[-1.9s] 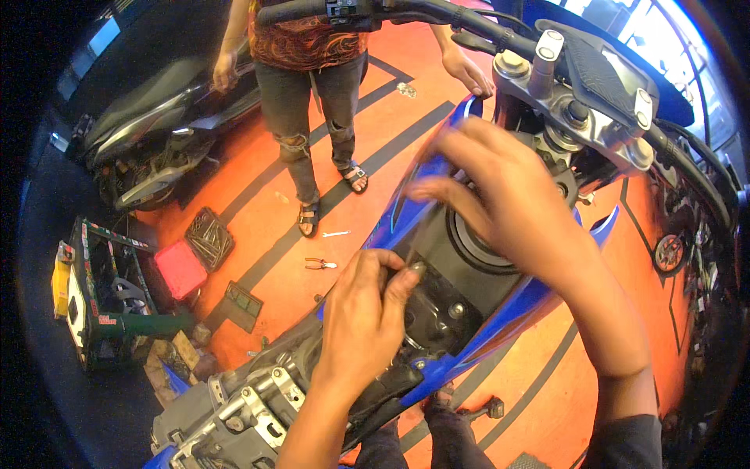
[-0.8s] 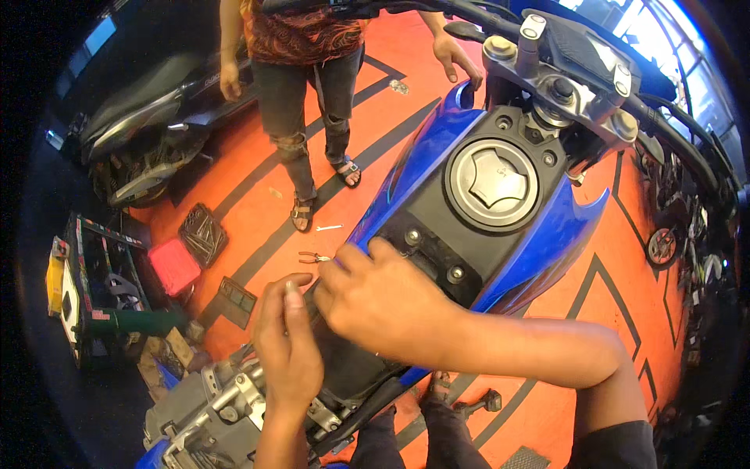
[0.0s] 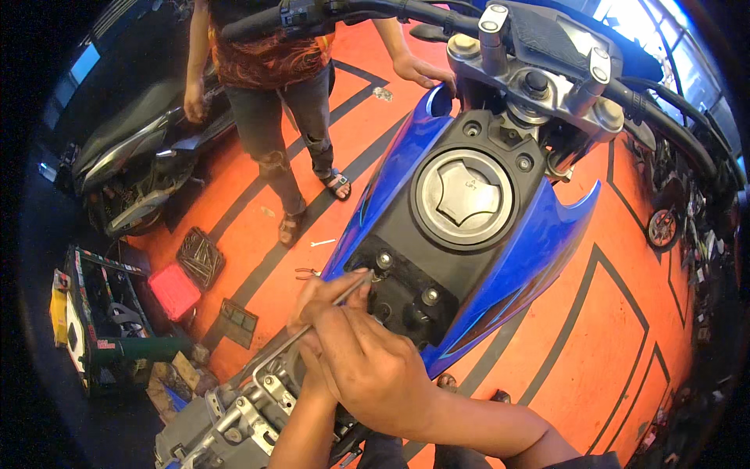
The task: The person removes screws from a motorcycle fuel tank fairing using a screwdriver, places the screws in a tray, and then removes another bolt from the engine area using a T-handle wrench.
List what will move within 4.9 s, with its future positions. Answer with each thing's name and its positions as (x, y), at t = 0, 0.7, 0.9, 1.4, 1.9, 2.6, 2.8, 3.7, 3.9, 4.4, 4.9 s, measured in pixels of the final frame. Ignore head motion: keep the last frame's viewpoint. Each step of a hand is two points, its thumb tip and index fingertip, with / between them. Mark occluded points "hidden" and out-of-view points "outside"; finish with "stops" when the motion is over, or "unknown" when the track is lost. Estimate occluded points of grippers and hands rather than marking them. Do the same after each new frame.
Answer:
L-shaped metal hex key: (311, 327) (305, 304) (318, 299) hidden hidden (304, 312) (302, 311) hidden hidden hidden hidden
silver bolt: (383, 260) (383, 259) (387, 259) (385, 260) (384, 259) (383, 258) (386, 258) (346, 277) (320, 307) hidden hidden
left hand: (365, 294)/(359, 271) (334, 277)/(351, 263) (341, 273)/(355, 260) (344, 266)/(354, 257) (350, 260)/(355, 254) (356, 256)/(358, 254) (361, 256)/(362, 254) (370, 265)/(361, 262) (310, 307)/(311, 298) (459, 401)/(465, 408) (426, 370)/(431, 375)
right hand: (310, 340)/(318, 319) (300, 327)/(293, 300) (274, 350)/(269, 323) (311, 335)/(305, 309) (303, 322)/(289, 278) (321, 326)/(310, 302) (321, 323)/(314, 299) (290, 421)/(261, 398) outside (498, 428)/(493, 436) (497, 430)/(495, 425)

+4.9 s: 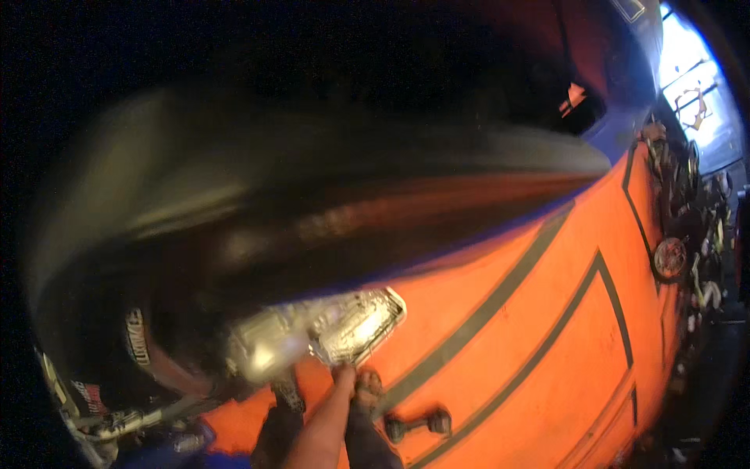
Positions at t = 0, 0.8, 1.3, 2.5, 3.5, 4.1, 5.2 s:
right hand: outside/(405, 462) (399, 456)/(401, 450) (377, 445)/(383, 435) (347, 436)/(362, 430) unknown

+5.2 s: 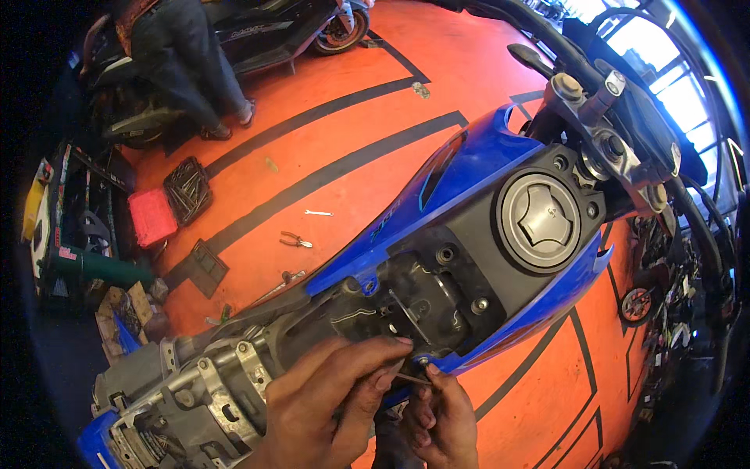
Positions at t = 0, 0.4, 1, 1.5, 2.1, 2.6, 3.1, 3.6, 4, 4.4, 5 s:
L-shaped metal hex key: (407, 378) (395, 408) (386, 411) (464, 333) (467, 323) (470, 322) (464, 328) (449, 354) (445, 349) (445, 349) (456, 344)
silver bolt: (480, 305) (480, 305) (480, 305) (480, 305) (481, 304) (484, 304) (482, 304) (472, 309) (464, 308) (462, 310) hidden
left hand: (389, 369)/(389, 354) (357, 432)/(358, 420) (363, 429)/(360, 419) (431, 341)/(444, 316) (440, 335)/(458, 313) (448, 337)/(462, 312) (463, 341)/(472, 316) (461, 330)/(469, 310) (451, 322)/(451, 312) (453, 320)/(455, 315) (461, 320)/(456, 316)
right hand: (433, 363)/(416, 396) (420, 377)/(423, 393) (406, 396)/(405, 388) (456, 346)/(461, 342) (455, 334)/(462, 326) (452, 331)/(457, 325) (448, 336)/(442, 351) (440, 374)/(419, 392) (437, 372)/(419, 389) (438, 368)/(421, 391) (457, 356)/(440, 392)

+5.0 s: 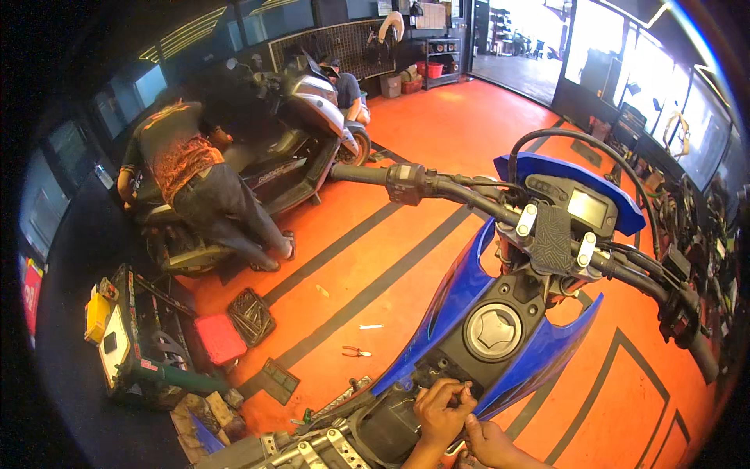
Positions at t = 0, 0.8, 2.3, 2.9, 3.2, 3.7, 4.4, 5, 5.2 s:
L-shaped metal hex key: (468, 408) (463, 372) (512, 341) (509, 345) (507, 345) (512, 341) (510, 352) (514, 338) (536, 315)
left hand: (467, 394)/(462, 392) (455, 384)/(450, 384) (504, 316)/(510, 304) (506, 317)/(509, 304) (503, 320)/(513, 302) (496, 320)/(498, 314) (498, 315)/(485, 295) stops
right hand: (469, 415)/(467, 441) (476, 346)/(468, 355) (523, 372)/(519, 378) (519, 376)/(511, 381) (514, 375)/(501, 386) (524, 370)/(512, 380) (517, 355)/(523, 379) (522, 343)/(546, 365) (540, 317)/(560, 333)

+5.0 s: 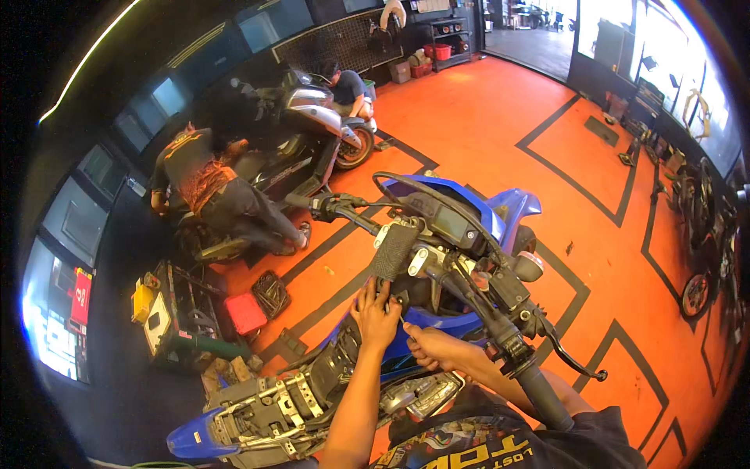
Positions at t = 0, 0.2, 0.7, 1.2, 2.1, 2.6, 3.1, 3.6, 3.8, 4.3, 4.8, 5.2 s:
L-shaped metal hex key: (402, 320) (427, 305) (412, 307) (380, 322) (381, 284) (380, 286) (371, 295) (371, 300) (350, 297) (284, 291) hidden hidden
left hand: (393, 302)/(385, 283) (396, 299)/(388, 282) (394, 306)/(395, 298) (360, 316)/(364, 310) (369, 293)/(368, 279) (368, 296)/(368, 284) (353, 287)/(353, 297) (360, 307)/(356, 313) (355, 305)/(353, 300) (288, 299)/(294, 303) (306, 307)/(303, 311) (304, 321)/(298, 320)
right hand: (404, 325)/(421, 346) (424, 307)/(441, 323) (421, 301)/(413, 322) (405, 327)/(400, 333) (401, 295)/(397, 288) (401, 296)/(395, 291) (392, 305)/(392, 298) (389, 309)/(384, 299) (375, 308)/(365, 292) (340, 324)/(336, 303) (343, 313)/(336, 307) (356, 329)/(342, 313)

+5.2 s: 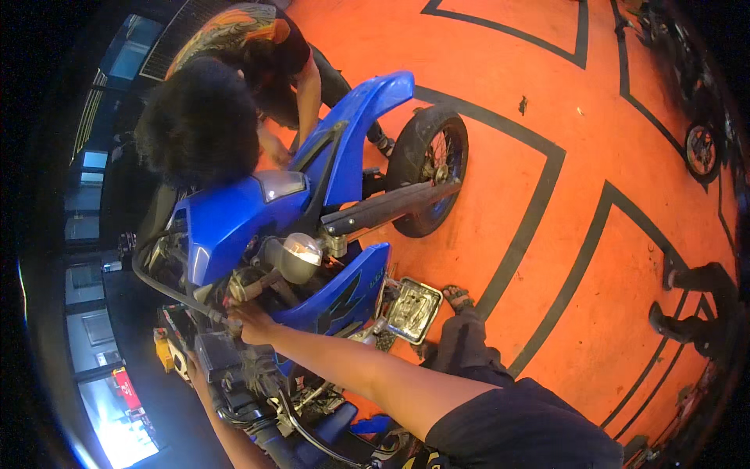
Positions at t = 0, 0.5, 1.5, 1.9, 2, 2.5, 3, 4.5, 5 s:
L-shaped metal hex key: hidden hidden (225, 308) (235, 290) (234, 294) (228, 293) (229, 295) (232, 300) (213, 308)
left hand: (196, 351)/(200, 346) (190, 324)/(201, 332) (207, 309)/(221, 310) (257, 298)/(254, 289) (257, 295)/(253, 289) (259, 296)/(245, 289) (253, 296)/(245, 291) (258, 292)/(250, 282) (262, 339)/(261, 331)
right hand: (243, 332)/(228, 322) (244, 322)/(234, 316) (241, 308)/(237, 301) (241, 301)/(236, 297) (238, 303)/(232, 298) (228, 308)/(228, 303) (225, 306)/(222, 302) (220, 312)/(215, 307) (220, 319)/(218, 309)

